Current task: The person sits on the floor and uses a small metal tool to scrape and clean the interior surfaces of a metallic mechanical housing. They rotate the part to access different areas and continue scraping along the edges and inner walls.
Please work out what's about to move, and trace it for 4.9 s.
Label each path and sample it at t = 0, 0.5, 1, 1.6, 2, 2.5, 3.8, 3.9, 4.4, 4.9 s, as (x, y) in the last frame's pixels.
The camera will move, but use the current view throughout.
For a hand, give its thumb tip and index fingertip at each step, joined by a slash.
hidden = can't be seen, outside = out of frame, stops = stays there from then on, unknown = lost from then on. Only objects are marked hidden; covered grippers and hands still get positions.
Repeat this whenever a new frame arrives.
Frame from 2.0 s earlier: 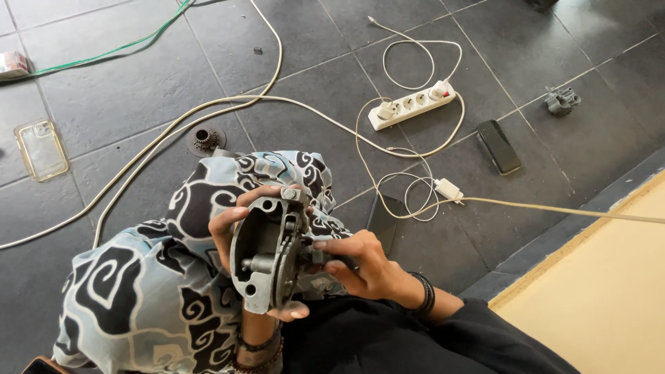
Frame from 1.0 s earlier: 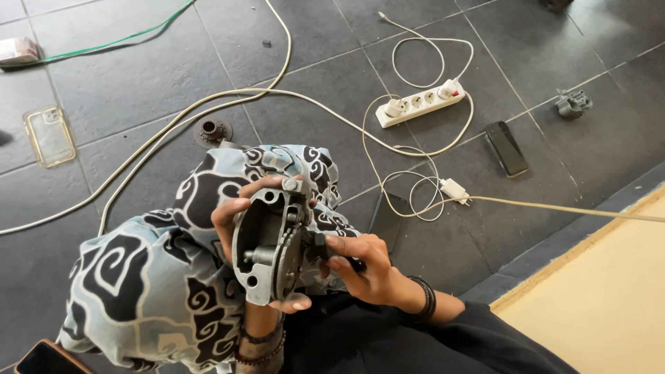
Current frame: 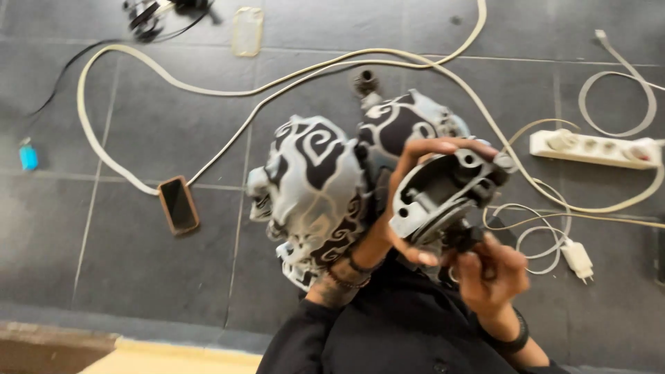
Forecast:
grey metal mechanical housing: (447, 197) (461, 194) (463, 194) (466, 201) (465, 201) (453, 201) (439, 200) (440, 197) (438, 194) (446, 196)
small dark metal tool: (472, 241) (497, 221) (497, 210) (462, 218) (473, 212) (445, 241) (446, 237) (466, 218) (447, 233) (452, 235)
left hand: (430, 260)/(451, 154) (465, 256)/(466, 154) (468, 255)/(471, 156) (472, 217)/(464, 166) (473, 224)/(466, 163) (467, 232)/(459, 158) (440, 272)/(433, 171) (445, 260)/(438, 155) (441, 260)/(435, 154) (454, 262)/(447, 158)
right hand: (470, 255)/(491, 244) (489, 242)/(512, 228) (489, 232)/(512, 213) (459, 234)/(469, 217) (469, 224)/(483, 196) (444, 256)/(447, 233) (457, 253)/(448, 234) (467, 227)/(466, 203) (463, 245)/(457, 231) (460, 245)/(463, 235)

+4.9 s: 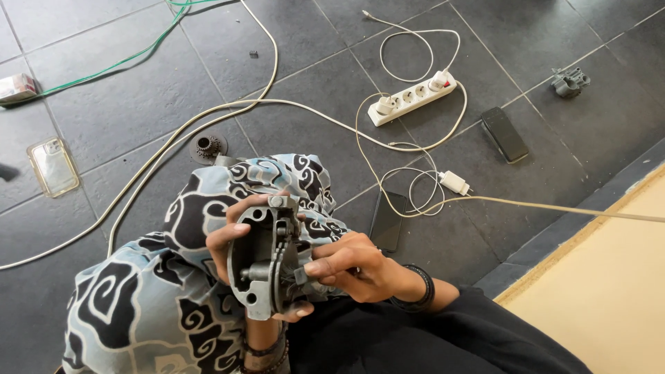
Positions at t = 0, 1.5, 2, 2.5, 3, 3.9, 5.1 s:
grey metal mechanical housing: (265, 258) (260, 258) (253, 272) (255, 278) (275, 262) (274, 258) (287, 248)
small dark metal tool: (308, 273) (322, 236) (321, 279) (348, 229) (371, 226) (377, 219) (378, 177)
left hand: (309, 307)/(245, 226) (289, 298)/(247, 220) (281, 310)/(250, 241) (279, 301)/(250, 242) (312, 319)/(259, 229) (312, 305)/(263, 222) (333, 291)/(270, 215)
right hand: (323, 274)/(312, 270) (329, 241)/(318, 230) (332, 279)/(325, 279) (357, 237)/(352, 225) (374, 235)/(384, 225) (378, 229)/(392, 220) (384, 193)/(385, 176)

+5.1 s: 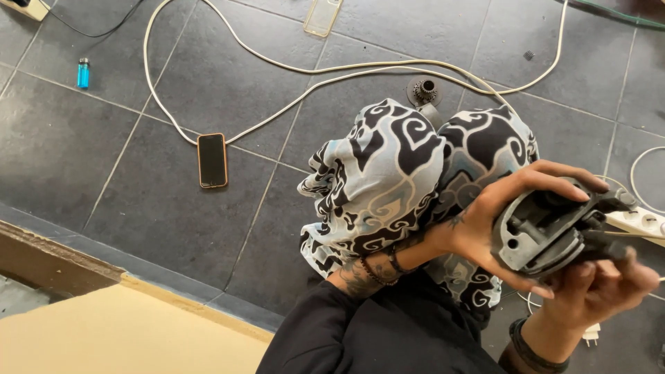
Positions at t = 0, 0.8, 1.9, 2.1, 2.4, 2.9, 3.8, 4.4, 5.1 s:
grey metal mechanical housing: (549, 229) (543, 227) (531, 228) (535, 219) (538, 231) (522, 217) (525, 218) (534, 221) (534, 222)
small dark metal tool: (605, 250) (562, 274) (526, 249) (479, 264) (527, 247) (497, 254) (498, 242) (522, 261) (516, 263)
left hand: (544, 294)/(577, 193) (539, 290)/(574, 190) (528, 304)/(556, 201) (528, 272)/(543, 192) (535, 296)/(551, 206) (516, 280)/(525, 183) (501, 310)/(529, 196) (506, 312)/(534, 198) (518, 301)/(543, 182)
right hand: (590, 266)/(616, 256) (551, 284)/(574, 283) (526, 266)/(545, 249) (486, 275)/(494, 259) (523, 264)/(541, 248) (493, 269)/(501, 258) (501, 262)/(507, 241) (525, 273)/(531, 252) (520, 279)/(525, 254)

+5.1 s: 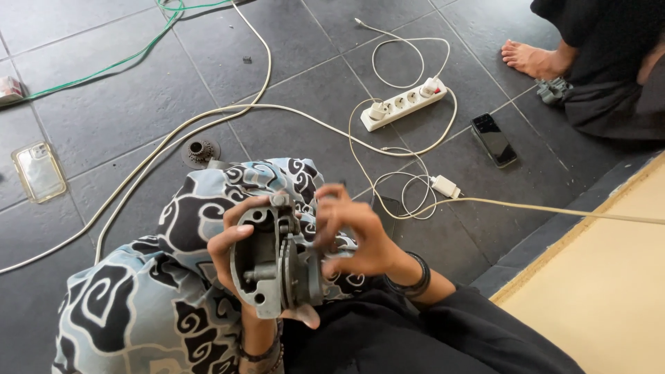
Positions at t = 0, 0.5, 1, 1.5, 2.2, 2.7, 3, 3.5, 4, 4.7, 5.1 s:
grey metal mechanical housing: (267, 258) (254, 266) (263, 262) (255, 266) (246, 266) (243, 269) (253, 265) (260, 261) (264, 261) (265, 266) (266, 266)
small dark metal tool: (315, 267) (302, 280) (324, 235) (326, 268) (326, 254) (327, 268) (328, 260) (336, 263) (344, 256) (350, 244) (342, 259)
left hand: (316, 319)/(241, 228) (299, 331)/(229, 234) (309, 292)/(223, 216) (301, 295)/(221, 223) (296, 311)/(232, 233) (276, 341)/(235, 258) (285, 356)/(239, 252) (279, 331)/(244, 249) (289, 318)/(252, 251) (289, 318)/(252, 256) (289, 322)/(250, 257)
right hand: (322, 281)/(319, 249) (317, 291)/(317, 262) (332, 240)/(329, 228) (332, 281)/(339, 260) (326, 273)/(335, 255) (329, 289)/(335, 266) (332, 275)/(336, 258) (332, 277)/(339, 256) (341, 274)/(349, 251) (341, 249)/(354, 237) (335, 267)/(343, 249)

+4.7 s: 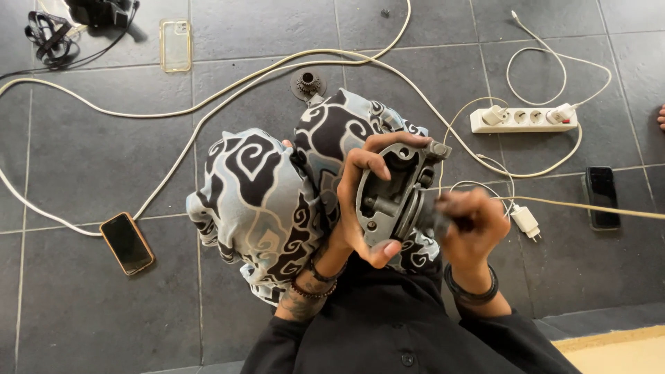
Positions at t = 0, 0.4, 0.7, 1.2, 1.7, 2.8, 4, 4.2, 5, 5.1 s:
grey metal mechanical housing: (395, 195) (395, 196) (396, 199) (395, 199) (396, 196) (413, 186) (401, 197) (394, 196) stops
small dark metal tool: (442, 221) (433, 230) (438, 213) (429, 237) (438, 225) (481, 183) (456, 202) (437, 222) (439, 217) (436, 224)
left hand: (402, 251)/(382, 182) (400, 254)/(379, 183) (403, 258)/(380, 187) (398, 256)/(379, 185) (397, 261)/(383, 183) (417, 232)/(411, 171) (399, 245)/(392, 179) (388, 242)/(388, 178) (388, 241)/(387, 177) (392, 256)/(390, 177)
right hand: (434, 221)/(446, 218) (427, 233)/(433, 222) (434, 206)/(437, 211) (422, 238)/(429, 229) (430, 234)/(440, 219) (479, 169)/(490, 191) (449, 199)/(457, 197) (427, 230)/(436, 216) (441, 225)/(445, 213) (424, 220)/(436, 225)

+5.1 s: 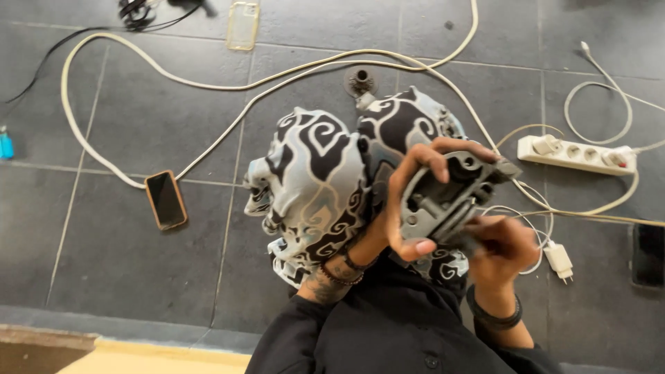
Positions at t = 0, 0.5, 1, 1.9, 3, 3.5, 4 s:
grey metal mechanical housing: (448, 198) (462, 193) (461, 191) (459, 189) (460, 195) stops
small dark metal tool: (474, 240) (518, 213) (517, 209) (476, 231) (489, 220) (487, 221) (494, 218)
left hand: (435, 259)/(445, 182) (448, 239)/(461, 179) (447, 239)/(459, 177) (442, 234)/(458, 172) (454, 253)/(456, 178) (454, 250)/(456, 179) (449, 253)/(454, 178)
right hand: (464, 234)/(472, 242) (515, 220)/(519, 217) (512, 225)/(512, 216) (464, 243)/(483, 228) (475, 241)/(495, 230) (475, 244)/(499, 235) (482, 240)/(509, 231)

